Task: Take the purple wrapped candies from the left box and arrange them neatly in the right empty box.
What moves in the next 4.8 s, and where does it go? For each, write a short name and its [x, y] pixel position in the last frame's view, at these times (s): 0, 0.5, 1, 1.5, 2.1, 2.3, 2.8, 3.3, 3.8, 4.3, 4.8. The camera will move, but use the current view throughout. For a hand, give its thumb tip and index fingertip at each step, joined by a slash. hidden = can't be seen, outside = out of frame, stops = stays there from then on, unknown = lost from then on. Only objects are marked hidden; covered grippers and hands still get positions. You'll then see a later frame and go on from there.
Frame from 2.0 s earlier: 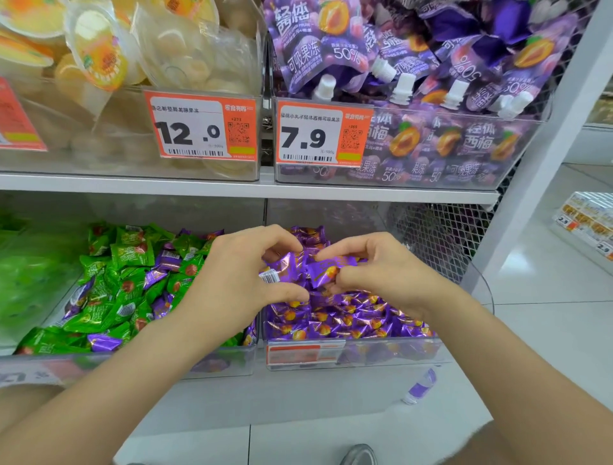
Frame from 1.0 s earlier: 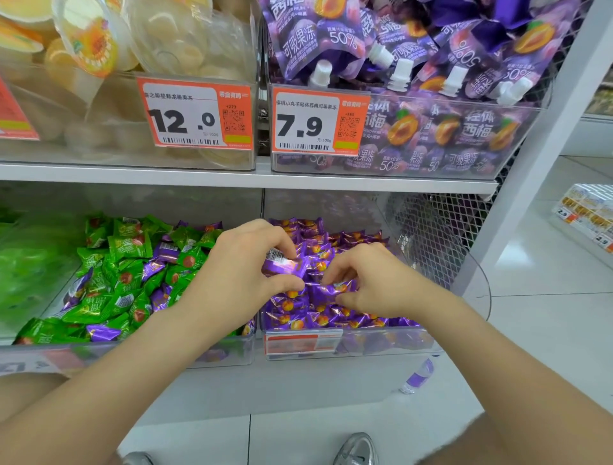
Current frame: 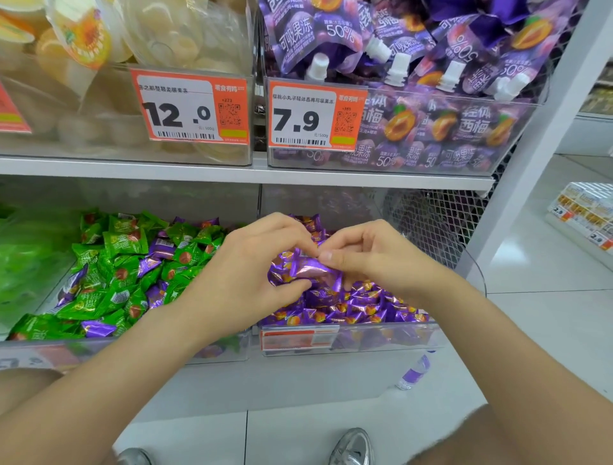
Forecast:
purple wrapped candy: [316, 271] [330, 280] [327, 294] hidden hidden hidden hidden hidden hidden hidden hidden
purple wrapped candy: [155, 294] [155, 294] [155, 294] hidden hidden hidden hidden hidden [129, 302] [161, 229] [250, 235]
purple wrapped candy: [71, 286] [71, 286] [71, 286] [71, 286] hidden hidden hidden hidden [63, 242] [89, 231] [198, 212]
purple wrapped candy: [98, 329] [98, 329] [98, 329] [98, 329] hidden hidden hidden hidden hidden [69, 290] [182, 275]
left hand: [304, 281]/[314, 256] [291, 262]/[293, 253] [282, 270]/[287, 262] [249, 251]/[249, 250] [115, 338]/[111, 309] [100, 334]/[89, 322] [46, 281]/[74, 280] [67, 293]/[80, 277] [82, 250]/[76, 254] [142, 244]/[155, 238] [229, 234]/[236, 212]
right hand: [322, 254]/[319, 262] [332, 285]/[329, 270] [321, 309]/[330, 289] [310, 263]/[305, 257] [158, 327]/[158, 269] [141, 334]/[147, 299] [138, 331]/[165, 300] [141, 342]/[151, 314] [122, 302]/[142, 286] [146, 237]/[166, 237] [252, 212]/[245, 231]

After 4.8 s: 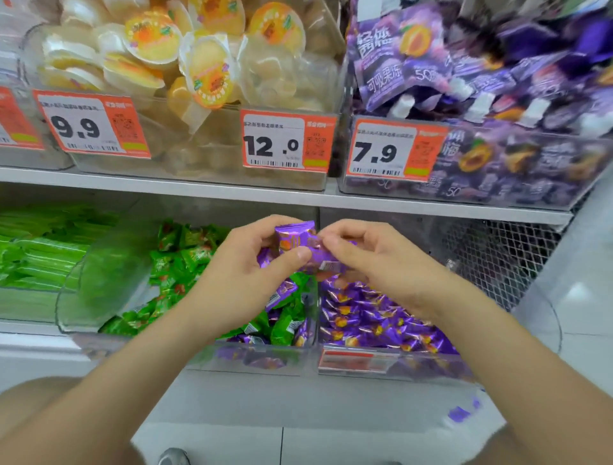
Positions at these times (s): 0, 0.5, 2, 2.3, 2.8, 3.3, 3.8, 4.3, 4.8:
purple wrapped candy: [326, 257] [405, 301] [393, 339] [383, 340] hidden hidden hidden hidden hidden
purple wrapped candy: [295, 236] [377, 283] [375, 294] [378, 291] [396, 277] [412, 252] [385, 245] hidden hidden
left hand: [306, 254]/[313, 234] [361, 292]/[367, 268] [343, 297]/[380, 286] [360, 298]/[388, 271] [385, 275]/[372, 263] [362, 251]/[365, 254] [354, 253]/[358, 253] [339, 256]/[342, 248] [216, 270]/[203, 243]
right hand: [326, 235]/[316, 252] [396, 297]/[394, 294] [396, 344]/[395, 336] [394, 341]/[388, 340] [382, 301]/[373, 258] [405, 254]/[403, 246] [398, 250]/[386, 238] [402, 254]/[400, 245] [302, 262]/[291, 257]

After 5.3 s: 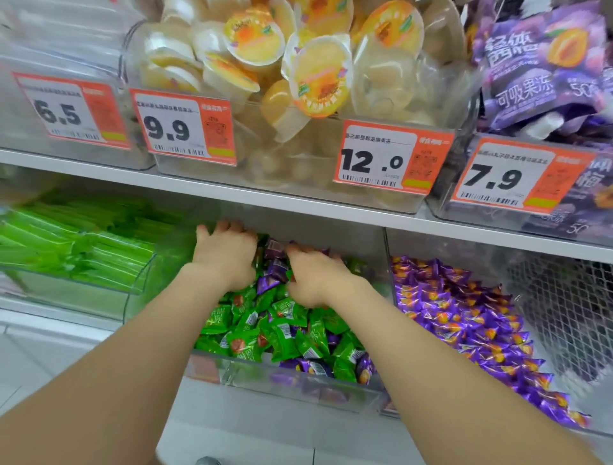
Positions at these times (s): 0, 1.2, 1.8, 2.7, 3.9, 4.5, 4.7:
purple wrapped candy: hidden hidden [308, 270] [475, 287] hidden hidden hidden
purple wrapped candy: hidden [281, 273] [271, 252] [404, 266] [439, 268] [474, 288] [458, 290]
purple wrapped candy: hidden hidden [272, 280] [390, 302] [434, 294] stops
left hand: [244, 267]/[251, 242] [271, 290]/[286, 267] [269, 265]/[280, 254] [411, 287]/[418, 263] [447, 284]/[445, 257] [455, 298]/[447, 293] [454, 300]/[447, 294]
right hand: [290, 285]/[288, 250] [311, 304]/[308, 290] [308, 282]/[302, 256] [469, 293]/[467, 276] [462, 260]/[450, 263] [481, 290]/[480, 280] [466, 293]/[454, 280]

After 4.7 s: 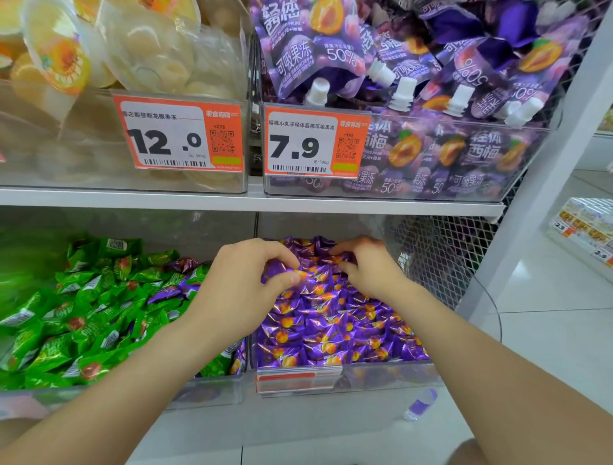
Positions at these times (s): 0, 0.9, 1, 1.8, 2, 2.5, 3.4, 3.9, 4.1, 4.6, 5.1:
purple wrapped candy: [284, 272] [352, 243] [359, 252] hidden hidden hidden hidden hidden hidden hidden hidden
purple wrapped candy: hidden hidden hidden hidden hidden hidden [180, 284] [188, 248] [217, 262] [277, 264] [346, 261]
purple wrapped candy: hidden hidden hidden hidden hidden [170, 294] [147, 280] [128, 268] [161, 267] [234, 262] [279, 273]
left hand: [303, 272]/[298, 267] [288, 264]/[294, 256] [283, 273]/[294, 264] [222, 266]/[228, 271] [139, 283]/[162, 267] [151, 308]/[173, 290] [169, 275]/[177, 269] [157, 277]/[171, 250] [183, 275]/[195, 252] [261, 271]/[263, 262] [294, 284]/[302, 276]
right hand: [344, 263]/[334, 252] [349, 247]/[351, 236] [357, 256]/[359, 245] [328, 253]/[307, 255] [237, 278]/[215, 280] [190, 277]/[177, 275] [185, 291]/[188, 273] [187, 253]/[198, 236] [222, 254]/[222, 249] [275, 277]/[271, 256] [352, 261]/[348, 255]

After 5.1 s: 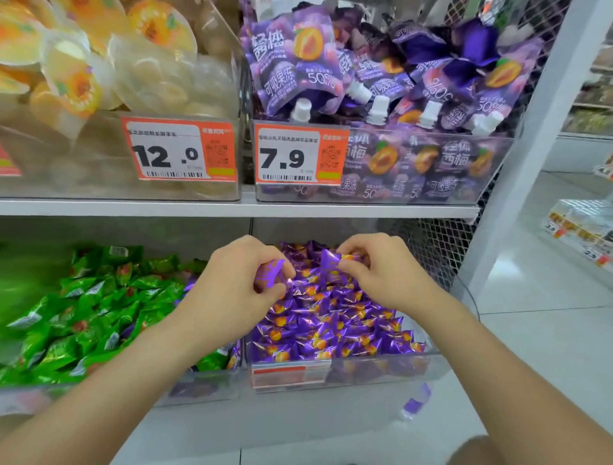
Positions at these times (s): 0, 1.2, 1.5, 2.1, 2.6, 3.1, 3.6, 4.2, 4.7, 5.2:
purple wrapped candy: [271, 273] [319, 262] [316, 268] [351, 271] [345, 285] hidden hidden hidden hidden hidden
purple wrapped candy: hidden [280, 266] [282, 266] [288, 273] [294, 280] [316, 277] [354, 299] [347, 300] hidden hidden
left hand: [285, 283]/[292, 276] [323, 284]/[304, 252] [320, 268]/[304, 274] [295, 284]/[305, 264] [299, 288]/[303, 266] [325, 294]/[314, 259] [297, 293]/[304, 288] [287, 286]/[297, 275] [290, 279]/[292, 283] [113, 297]/[121, 301]
right hand: [340, 262]/[337, 257] [323, 268]/[317, 269] [305, 299]/[307, 271] [349, 284]/[355, 270] [349, 291]/[341, 288] [324, 279]/[319, 273] [352, 304]/[354, 295] [342, 308]/[340, 295] [343, 301]/[338, 293] [239, 281]/[218, 286]

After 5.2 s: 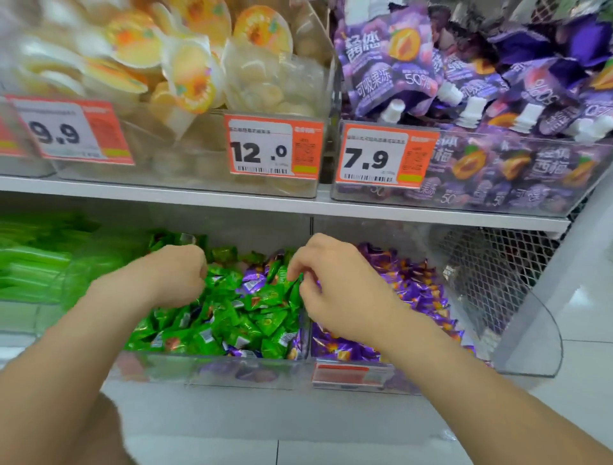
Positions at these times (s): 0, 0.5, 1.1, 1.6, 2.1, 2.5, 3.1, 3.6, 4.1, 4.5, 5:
purple wrapped candy: hidden hidden [246, 281] [246, 281] [245, 280] [239, 287] [223, 250] [244, 275] [261, 254] [339, 247] [406, 288]
bunch of purple wrapped candies: hidden hidden hidden hidden [225, 300] [213, 287] [194, 253] [221, 268] [220, 254] [292, 260] [356, 279]
left hand: [191, 280]/[196, 285] [197, 335]/[219, 287] [227, 300]/[216, 292] [204, 267]/[216, 259] [225, 328]/[232, 284] [211, 298]/[204, 293] [196, 265]/[191, 254] [235, 254]/[239, 257] [234, 249]/[232, 257] [311, 259]/[300, 262] [374, 297]/[362, 279]
right hand: [311, 277]/[289, 280] [214, 335]/[232, 285] [264, 266]/[250, 247] [261, 256]/[259, 250] [241, 303]/[254, 269] [252, 297]/[244, 270] [215, 269]/[210, 249] [229, 292]/[235, 225] [241, 257]/[248, 243] [329, 250]/[332, 246] [413, 297]/[410, 281]

